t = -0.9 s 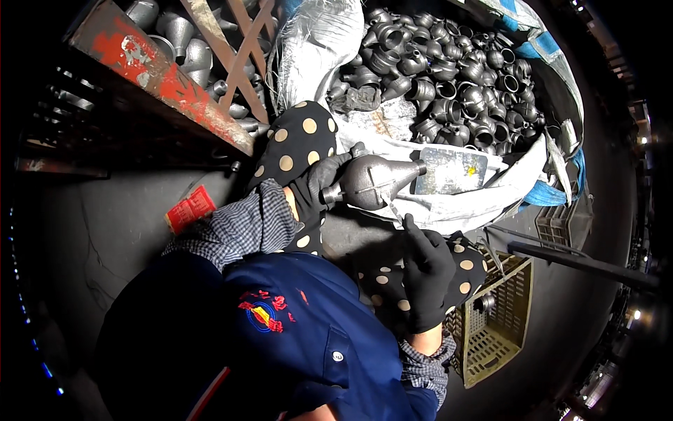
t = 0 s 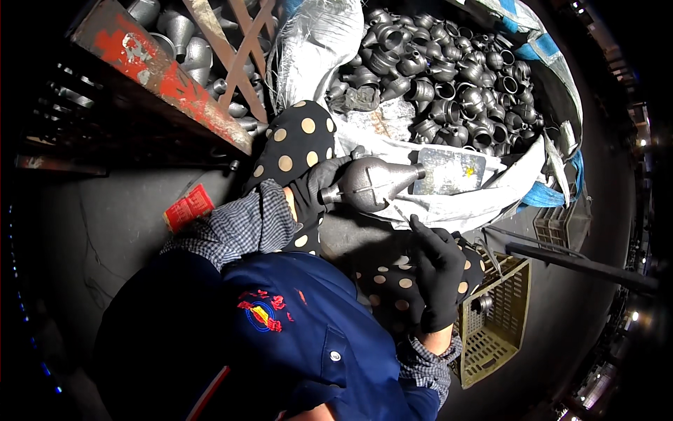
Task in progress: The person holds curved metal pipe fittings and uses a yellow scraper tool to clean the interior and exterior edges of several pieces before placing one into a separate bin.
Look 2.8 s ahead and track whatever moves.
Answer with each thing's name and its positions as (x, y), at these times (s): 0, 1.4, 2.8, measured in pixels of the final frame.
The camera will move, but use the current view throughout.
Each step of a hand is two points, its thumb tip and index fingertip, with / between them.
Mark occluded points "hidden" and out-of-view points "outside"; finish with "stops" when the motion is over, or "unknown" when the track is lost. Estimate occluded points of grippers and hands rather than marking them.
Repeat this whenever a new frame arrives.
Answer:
bulbous gray metal fitting: (371, 183) (372, 178) (386, 204)
thin metal scraper tool: (401, 214) (377, 219) (449, 202)
left hand: (408, 208)/(425, 168) (350, 164)/(371, 169) (384, 209)/(385, 180)
right hand: (418, 254)/(415, 222) (382, 240)/(398, 195) (415, 210)/(420, 188)

